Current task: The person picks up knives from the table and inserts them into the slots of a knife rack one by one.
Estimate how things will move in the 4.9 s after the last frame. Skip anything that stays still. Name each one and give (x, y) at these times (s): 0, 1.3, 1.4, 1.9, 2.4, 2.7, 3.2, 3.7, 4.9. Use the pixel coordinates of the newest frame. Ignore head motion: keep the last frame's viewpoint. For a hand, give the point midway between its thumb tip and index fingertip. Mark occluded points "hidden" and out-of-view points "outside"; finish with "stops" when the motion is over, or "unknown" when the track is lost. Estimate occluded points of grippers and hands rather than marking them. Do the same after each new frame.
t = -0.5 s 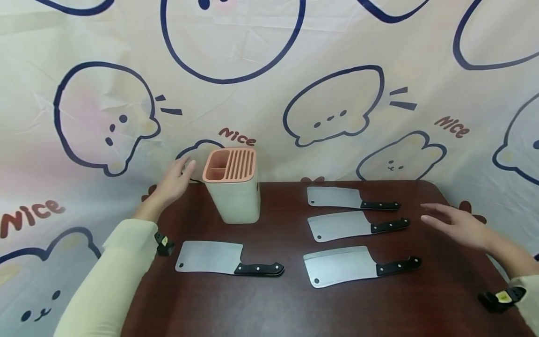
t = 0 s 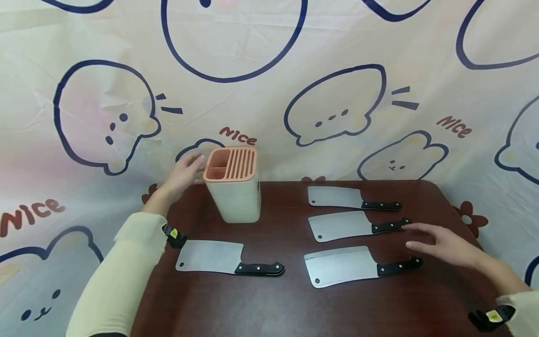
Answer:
steel cleaver with black handle: (362, 266) (364, 266) (365, 266) (370, 264) (376, 257) (379, 254) (380, 244) (376, 230) (347, 190)
right hand: (399, 237) (393, 269) (394, 269) (405, 260) (419, 237) (421, 227) (417, 215) (398, 198) (354, 150)

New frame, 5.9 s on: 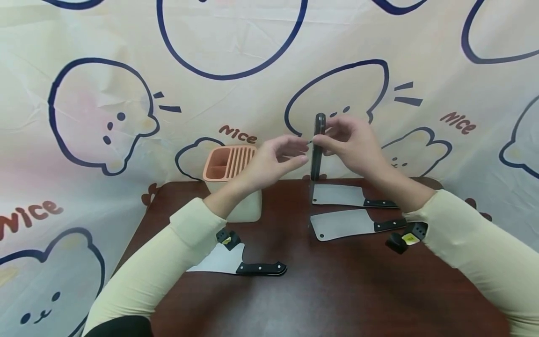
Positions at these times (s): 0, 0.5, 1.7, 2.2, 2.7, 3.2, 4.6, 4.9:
steel cleaver with black handle: (314, 179) (305, 180) (273, 156) (259, 139) (246, 122) (239, 111) (244, 125) (248, 135)
steel cleaver with black handle: (361, 223) (361, 223) (361, 223) (361, 223) (361, 223) (363, 221) (369, 223) (377, 219)
left hand: (302, 151) (301, 155) (264, 124) (247, 102) (232, 84) (225, 72) (233, 97) (237, 108)
right hand: (310, 136) (301, 137) (354, 187) (390, 208) (397, 220) (393, 226) (398, 233) (408, 227)

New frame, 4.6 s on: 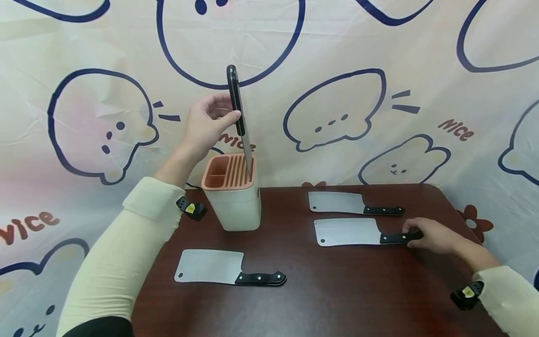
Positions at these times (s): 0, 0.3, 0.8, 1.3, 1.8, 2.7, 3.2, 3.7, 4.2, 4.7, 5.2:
steel cleaver with black handle: (243, 134) (246, 143) (247, 154) (249, 165) stops
steel cleaver with black handle: (367, 233) (375, 230) (382, 225) (381, 218) (389, 208) (379, 195) (359, 192) (335, 188) (317, 187) (308, 193) (305, 196)
left hand: (232, 105) (236, 116) (239, 130) (242, 147) (244, 155) (229, 149) (245, 144) (276, 153) (304, 169) (309, 172) (307, 174)
right hand: (399, 240) (409, 234) (418, 217) (415, 199) (419, 180) (402, 157) (372, 150) (346, 144) (322, 145) (311, 148) (308, 152)

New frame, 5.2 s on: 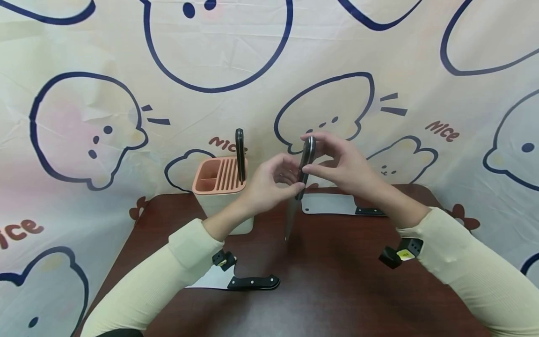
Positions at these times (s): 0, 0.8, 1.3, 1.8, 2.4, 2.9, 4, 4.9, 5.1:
steel cleaver with black handle: (296, 198) (285, 194) (271, 193) (248, 191) (219, 182) (207, 161) (202, 126) (217, 128) (221, 133)
left hand: (297, 176) (282, 168) (264, 165) (238, 161) (204, 150) (187, 125) (180, 93) (202, 102) (207, 107)
right hand: (298, 154) (319, 170) (325, 188) (342, 197) (360, 201) (366, 206) (369, 213) (379, 212) (383, 204)

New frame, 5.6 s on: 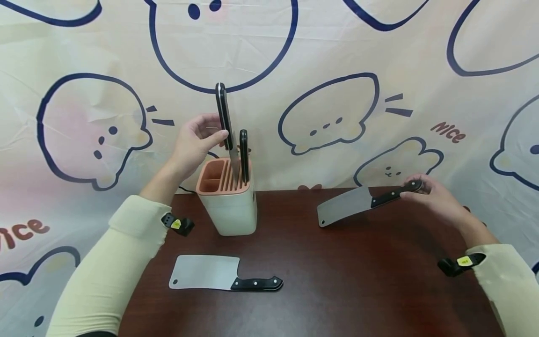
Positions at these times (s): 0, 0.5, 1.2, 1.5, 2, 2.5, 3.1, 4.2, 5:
steel cleaver with black handle: (232, 150) (235, 158) (238, 169) (238, 170) (238, 171) (239, 166) stops
steel cleaver with black handle: (365, 200) (368, 196) (371, 197) (369, 196) (363, 193) (356, 194) (335, 197) (304, 199) (297, 197)
left hand: (221, 126) (225, 137) (230, 154) (229, 159) (229, 163) (220, 158) (233, 157) (282, 166) (295, 172)
right hand: (398, 190) (398, 174) (393, 164) (389, 159) (376, 154) (366, 153) (340, 153) (303, 156) (297, 151)

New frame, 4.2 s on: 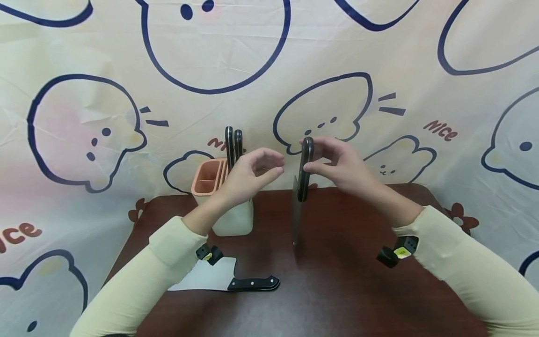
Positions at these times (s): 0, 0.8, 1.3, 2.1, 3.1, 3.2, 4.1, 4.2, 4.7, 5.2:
steel cleaver with black handle: (299, 198) (291, 196) (289, 198) (275, 196) (228, 190) (223, 187) (202, 134) (201, 129) (202, 124) (207, 127)
left hand: (277, 166) (290, 171) (289, 171) (271, 168) (218, 159) (213, 157) (185, 98) (185, 93) (186, 90) (192, 98)
right hand: (297, 156) (292, 151) (290, 149) (300, 173) (286, 227) (283, 232) (256, 274) (254, 279) (253, 287) (258, 284)

